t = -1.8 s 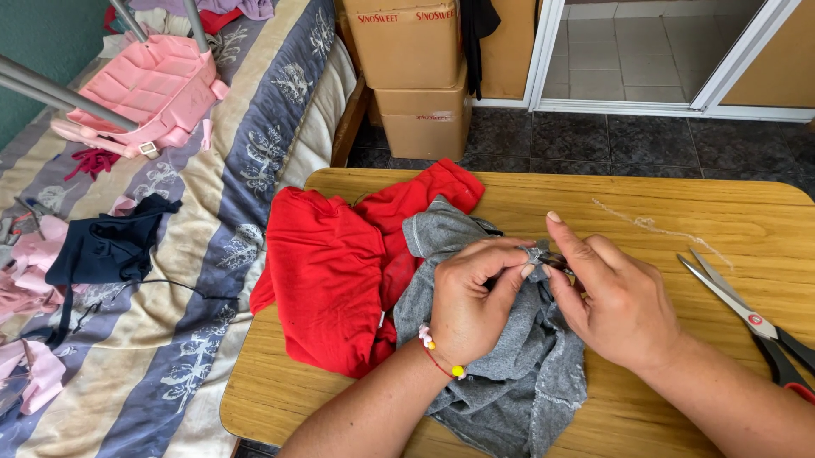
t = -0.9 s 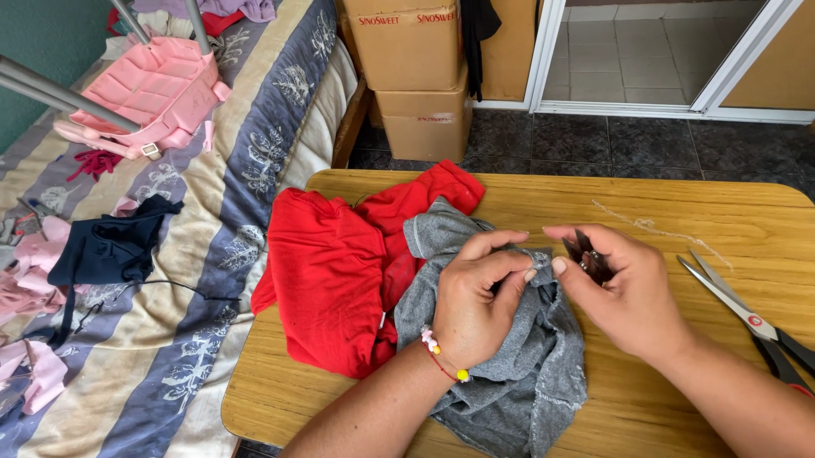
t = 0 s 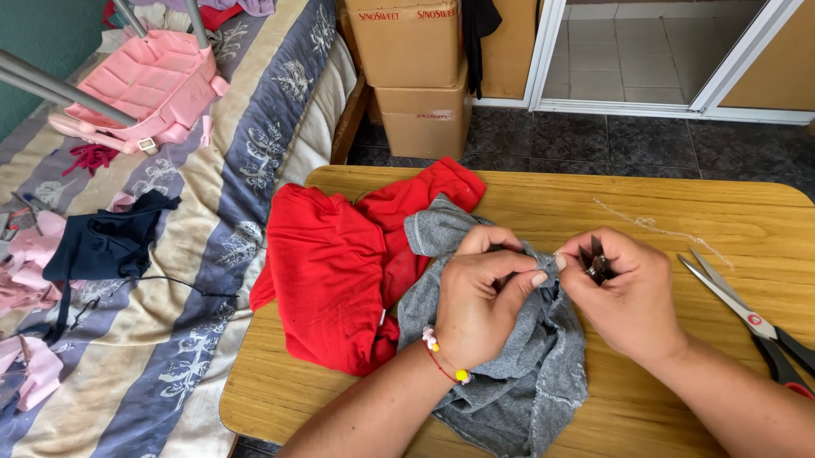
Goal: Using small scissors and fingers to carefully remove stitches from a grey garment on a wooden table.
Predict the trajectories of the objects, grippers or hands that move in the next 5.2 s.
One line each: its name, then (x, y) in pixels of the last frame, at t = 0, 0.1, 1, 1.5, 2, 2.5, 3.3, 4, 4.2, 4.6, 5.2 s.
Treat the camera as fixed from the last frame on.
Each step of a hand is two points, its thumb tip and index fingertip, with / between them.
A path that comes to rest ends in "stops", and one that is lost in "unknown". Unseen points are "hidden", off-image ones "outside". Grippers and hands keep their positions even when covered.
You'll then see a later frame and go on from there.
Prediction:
small metal thread snips: (596, 263) (591, 263) (554, 261) (546, 262) (545, 263) (573, 259) (597, 254) (591, 257) (590, 255) (593, 258) (568, 265)
left hand: (541, 271)/(542, 270) (542, 274)/(546, 278) (529, 263)/(530, 263) (539, 270)/(537, 271) (537, 270)/(536, 273) (535, 269)/(539, 267) (549, 272)/(538, 268) (533, 270)/(532, 277) (535, 270)/(533, 276) (537, 269)/(538, 272) (528, 260)/(529, 265)
right hand: (563, 259)/(562, 261) (557, 261)/(556, 265) (550, 273)/(553, 221) (549, 277)/(557, 224) (553, 278)/(547, 230) (557, 269)/(556, 219) (555, 260)/(554, 265) (551, 263)/(551, 265) (553, 261)/(553, 264) (549, 262)/(554, 271) (559, 268)/(553, 230)

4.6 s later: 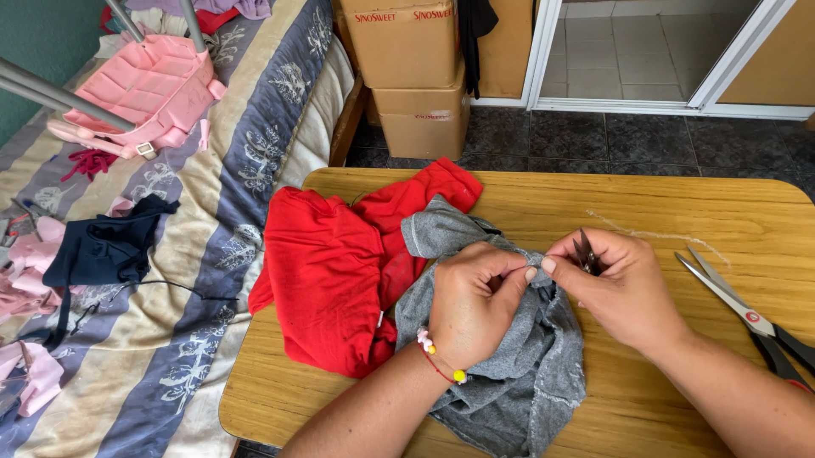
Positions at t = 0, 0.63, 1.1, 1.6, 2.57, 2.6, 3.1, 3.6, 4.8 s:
small metal thread snips: (588, 257) (563, 264) (554, 265) (541, 262) (585, 264) (583, 264) (594, 268) (591, 260) (548, 259)
right hand: (545, 261)/(550, 270) (554, 267)/(547, 229) (551, 270)/(539, 230) (548, 270)/(541, 234) (545, 270)/(541, 252) (544, 271)/(540, 257) (556, 261)/(555, 260) (557, 258)/(553, 260) (549, 271)/(548, 227)

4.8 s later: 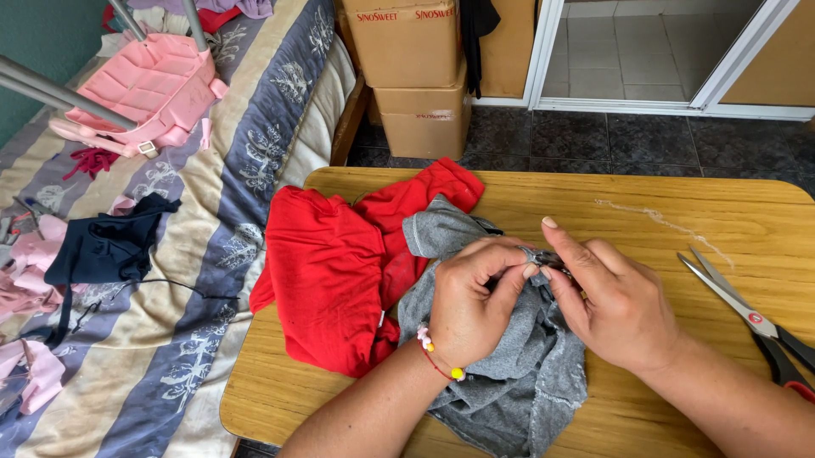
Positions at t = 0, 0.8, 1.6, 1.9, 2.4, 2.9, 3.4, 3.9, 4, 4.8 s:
small metal thread snips: (551, 260) (549, 261) (557, 263) (555, 262) (552, 260) (546, 263) (555, 261) (555, 261) (554, 261) (605, 247)
right hand: (552, 272)/(552, 227) (545, 275)/(554, 219) (552, 273)/(552, 223) (550, 273)/(553, 224) (549, 271)/(553, 223) (550, 281)/(546, 228) (552, 271)/(553, 225) (550, 271)/(552, 225) (550, 274)/(552, 226) (561, 258)/(558, 235)

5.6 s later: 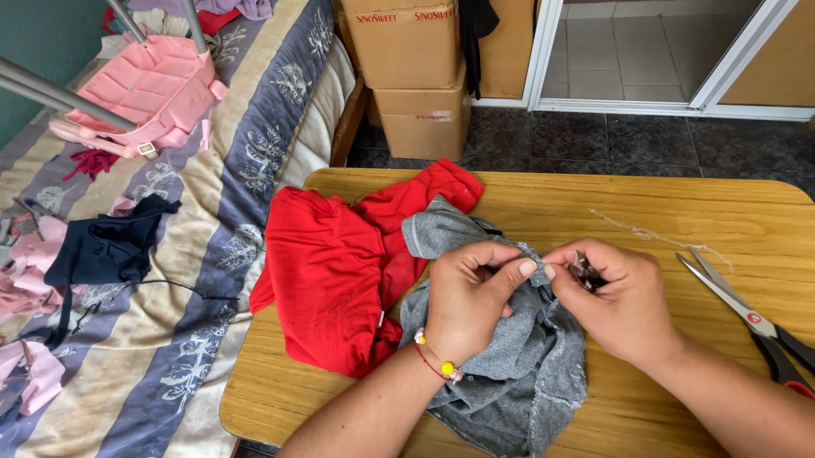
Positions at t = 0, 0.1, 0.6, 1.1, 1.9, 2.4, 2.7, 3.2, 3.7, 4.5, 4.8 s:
grey garment: (508, 346) (507, 345) (511, 337) (511, 345) (578, 263) (566, 262) (525, 315) (499, 291) (505, 279) (509, 283) (513, 280)
small metal thread snips: (586, 271) (586, 273) (611, 247) (589, 265) hidden hidden (752, 319) (517, 334) (446, 323) (469, 319) (483, 305)
left hand: (532, 263)/(529, 262) (530, 265)/(528, 266) (509, 245)/(523, 244) (505, 261)/(509, 243) (345, 263)/(360, 243) (301, 227)/(319, 203) (313, 329)/(349, 306) (413, 364)/(415, 362) (438, 357)/(430, 363) (481, 409)/(467, 412) (499, 423)/(504, 394)
right hand: (550, 269)/(544, 265) (551, 271)/(546, 266) (570, 245)/(569, 247) (534, 283)/(552, 234) outside (759, 317)/(752, 322) (696, 317)/(677, 316) (522, 330)/(489, 306) (441, 324)/(449, 322) (459, 317)/(463, 319) (462, 306)/(456, 309)

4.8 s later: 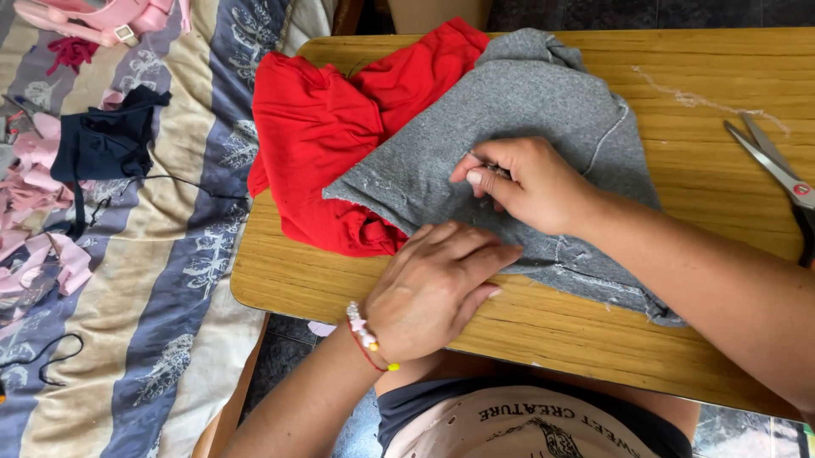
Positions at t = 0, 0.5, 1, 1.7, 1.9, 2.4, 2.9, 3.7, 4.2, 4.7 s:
grey garment: (528, 140) (515, 156) (513, 154) (514, 151) (515, 152) (537, 175) (537, 194) (529, 173) stops
small metal thread snips: (492, 168) (508, 186) (518, 179) (516, 177) (542, 169) (645, 350) (622, 285) (644, 201) stops
left hand: (501, 285)/(509, 260) (501, 316)/(528, 313) (545, 317)/(537, 313) (572, 312)/(562, 317) (553, 295)/(558, 283) (489, 303)/(449, 298) (470, 308)/(439, 303) (476, 287)/(488, 207) (477, 285)/(483, 202) (486, 322)/(486, 194)
right hand: (469, 177)/(463, 180) (503, 187)/(491, 187) (492, 178)/(508, 191) (497, 178)/(513, 190) (523, 172)/(510, 176) (618, 338)/(607, 332) (626, 267)/(581, 257) (570, 262)/(568, 291) (540, 281)/(517, 282) (525, 278)/(552, 278)

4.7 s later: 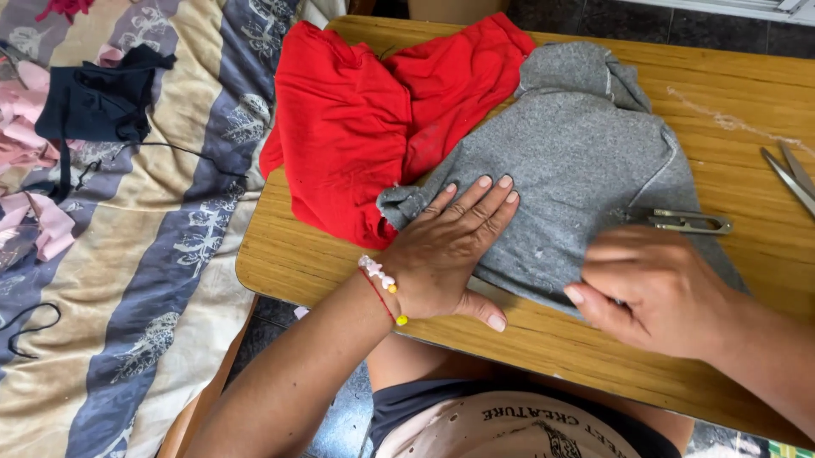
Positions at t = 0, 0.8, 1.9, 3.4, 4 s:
grey garment: (567, 178) (577, 188) (571, 177) (579, 167) (581, 181)
left hand: (502, 327)/(516, 196) (502, 323)/(518, 196) (497, 251)/(502, 256) (513, 269)/(520, 209) (514, 268)/(513, 211)
right hand: (559, 287)/(586, 290) (598, 355)/(643, 351) (616, 272)/(618, 277) (604, 282)/(569, 262) (691, 297)/(705, 304)

